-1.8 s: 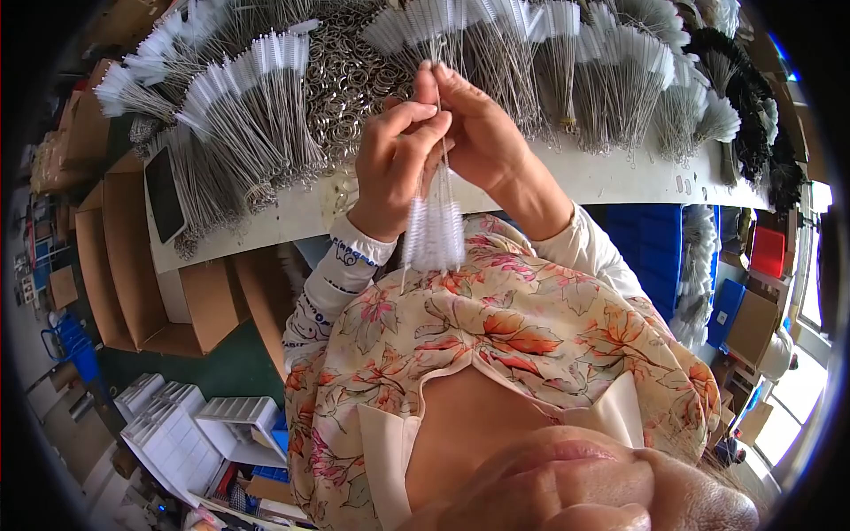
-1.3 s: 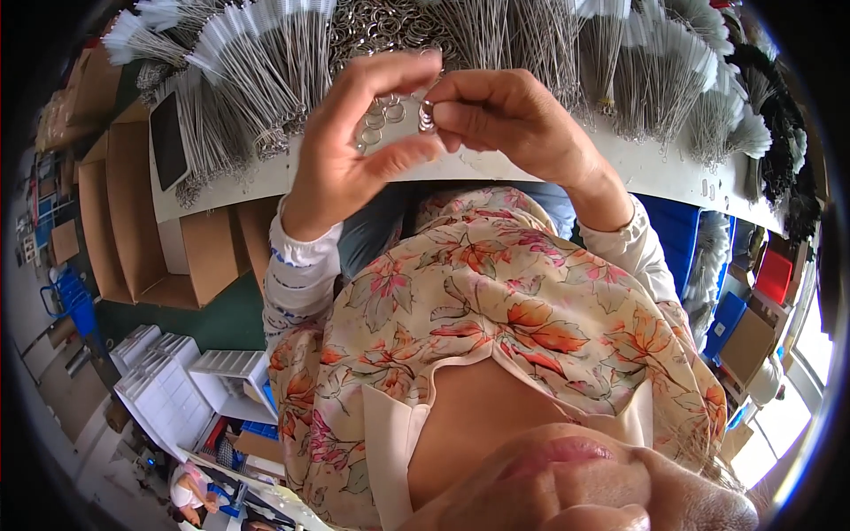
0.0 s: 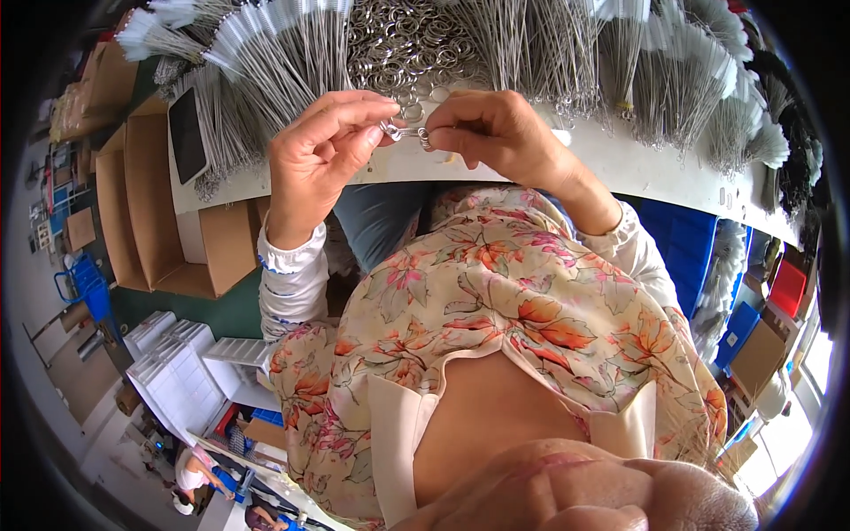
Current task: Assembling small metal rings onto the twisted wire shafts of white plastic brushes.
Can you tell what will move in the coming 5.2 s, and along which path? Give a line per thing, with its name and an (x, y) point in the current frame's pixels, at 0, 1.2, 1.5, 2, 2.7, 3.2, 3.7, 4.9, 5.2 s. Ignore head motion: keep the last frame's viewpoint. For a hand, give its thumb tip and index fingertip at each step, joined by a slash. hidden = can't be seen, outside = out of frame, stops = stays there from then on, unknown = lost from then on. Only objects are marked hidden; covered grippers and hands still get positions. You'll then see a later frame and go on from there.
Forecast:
bunch of white wire brushes: (494, 135) (441, 126) (429, 109) (369, 187) (296, 254) hidden hidden hidden hidden
small metal ring: (390, 130) (425, 89) (411, 84) (351, 140) hidden hidden hidden hidden hidden
left hand: (377, 132)/(391, 112) (413, 85)/(416, 63) (394, 74)/(407, 70) (297, 134)/(327, 118) (326, 209)/(329, 209) (344, 230)/(341, 227) outside outside outside
right hand: (436, 141)/(432, 137) (452, 99)/(441, 95) (455, 97)/(439, 96) (376, 147)/(368, 136) (382, 174)/(379, 169) (398, 150)/(397, 148) outside outside unknown

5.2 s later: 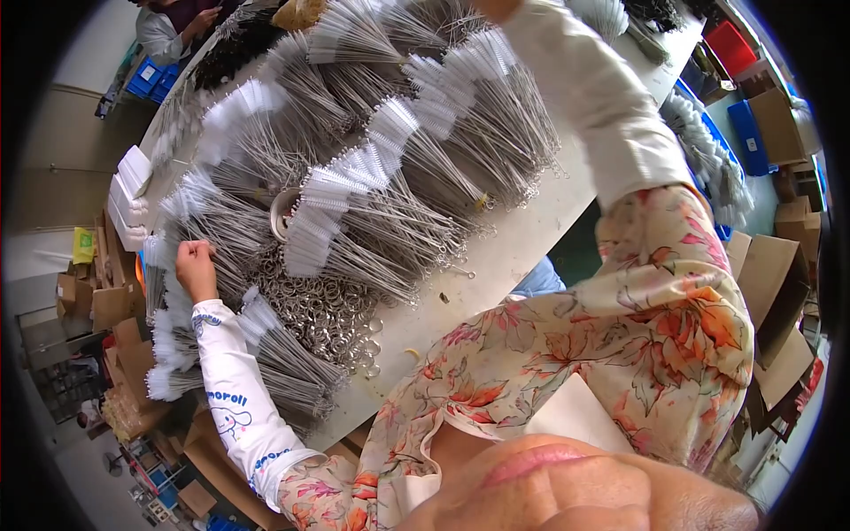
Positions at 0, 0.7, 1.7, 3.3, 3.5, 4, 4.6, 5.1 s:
bunch of white wire brushes: (173, 247) (168, 252) (162, 280) (167, 274) (150, 283) (209, 134) (132, 294) (258, 461)
left hand: (204, 237)/(204, 242) (182, 259)/(188, 262) (176, 293)/(184, 293) (178, 305)/(179, 291) (175, 299)/(166, 274) (219, 143)/(227, 138) (142, 308)/(160, 281) (274, 462)/(283, 443)
right hand: outside outside (529, 2)/(536, 11) outside (397, 4)/(398, 8) outside outside (299, 27)/(288, 18)

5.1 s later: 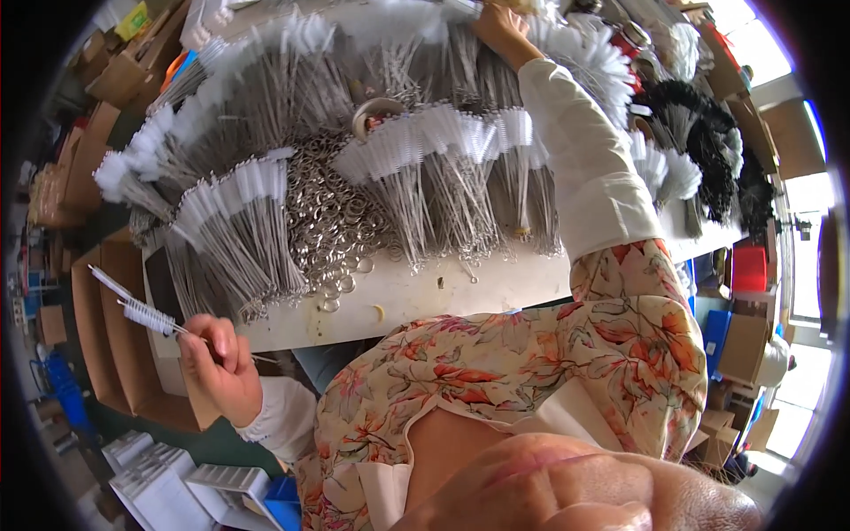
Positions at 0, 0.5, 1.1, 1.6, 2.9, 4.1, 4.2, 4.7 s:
bunch of white wire brushes: (166, 325) (199, 323) (319, 151) (407, 240) (483, 266) (480, 230) (479, 232) (402, 264)
left hand: (184, 337)/(207, 322) (211, 341)/(227, 326) (335, 199)/(326, 178) (372, 275)/(368, 262) (305, 208)/(301, 211) (343, 296)/(348, 267) (336, 310)/(344, 275) (335, 299)/(322, 275)
right hand: (479, 1)/outside (474, 0)/outside (312, 205)/(295, 187) (397, 205)/(379, 211) (427, 267)/(422, 263) (381, 302)/(366, 296) (382, 307)/(368, 302) (376, 287)/(364, 288)

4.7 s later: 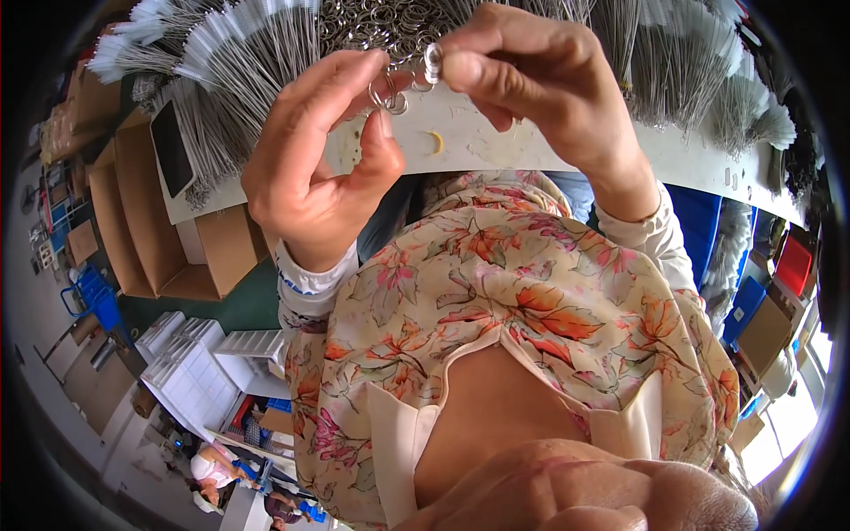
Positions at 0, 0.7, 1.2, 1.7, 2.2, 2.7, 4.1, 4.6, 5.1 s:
bunch of white wire brushes: (485, 73) (451, 99) (443, 102) (520, 127) (501, 124) (528, 121) stops
small metal ring: (386, 89) (380, 84) (395, 87) (439, 124) (437, 132) stops
small bunch of white wire brushes: hidden hidden hidden hidden hidden (172, 108) (180, 25) (223, 48) outside
left hand: (382, 96)/(364, 53) (366, 95)/(371, 51) (372, 101)/(377, 61) (334, 98)/(335, 78) (195, 125)/(190, 128) (185, 123)/(182, 127) (182, 56)/(189, 36) (239, 57)/(259, 48) (288, 25)/(330, 17)
right hand: (454, 76)/(433, 77) (417, 108)/(406, 104) (413, 91)/(398, 76) (464, 125)/(449, 118) (494, 110)/(492, 98) (583, 7)/(588, 2) (765, 86)/(754, 87) (750, 113)/(750, 116) unknown

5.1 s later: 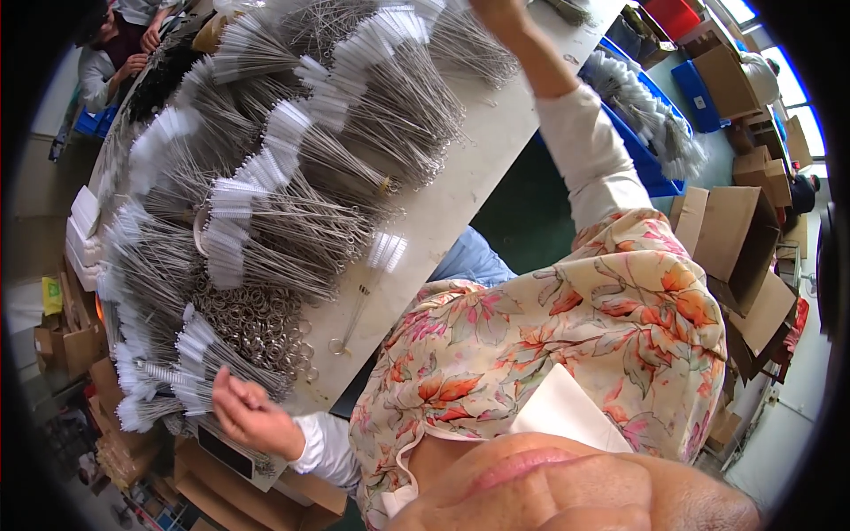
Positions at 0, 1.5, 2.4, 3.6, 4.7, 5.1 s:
bunch of white wire brushes: (371, 283) (371, 283) (317, 350) (268, 389) (249, 350) (338, 410)
small metal ring: (337, 346) hidden (289, 382) (228, 412) (198, 413) hidden
small bunch of white wire brushes: (186, 380) (415, 253) (340, 331) (279, 386) (255, 402) (344, 428)
left hand: (213, 392)/(223, 365) (333, 348)/(310, 337) (289, 375)/(282, 362) (224, 408)/(222, 397) (182, 421)/(194, 418) (165, 429)/(159, 406)
right hand: outside (397, 298)/(399, 293) (327, 360)/(323, 359) (235, 393)/(243, 395) (210, 395)/(200, 395) (174, 399)/(171, 390)

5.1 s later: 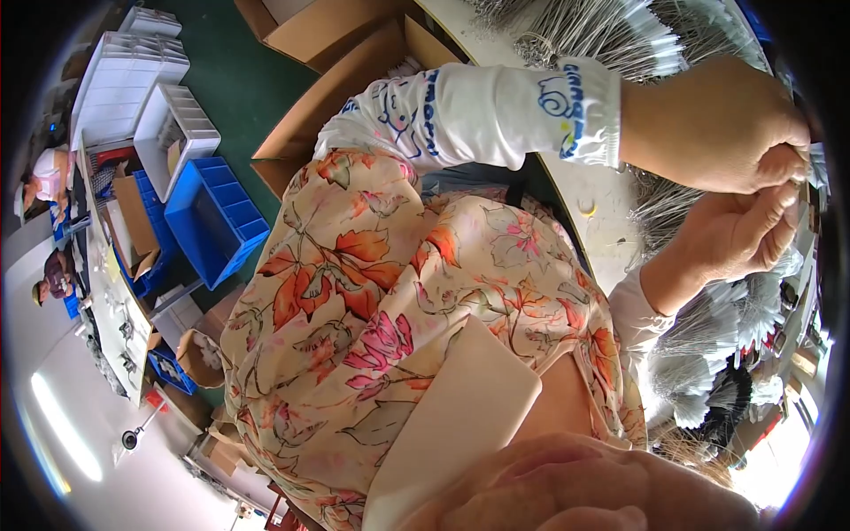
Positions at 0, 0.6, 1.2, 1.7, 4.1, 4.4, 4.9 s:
bunch of white wire brushes: (479, 127) (353, 126) (364, 152) hidden hidden hidden hidden
small bunch of white wire brushes: (475, 128) (353, 126) (364, 152) hidden hidden hidden hidden
left hand: (794, 172)/(785, 156) (400, 136)/(405, 133) (394, 158)/(396, 150) outside unknown
right hand: (782, 198)/(777, 180) (526, 193)/(518, 180) (534, 205)/(528, 197) (535, 201)/(529, 190) (377, 221)/(336, 200) (373, 215)/(357, 194) (432, 189)/(422, 207)

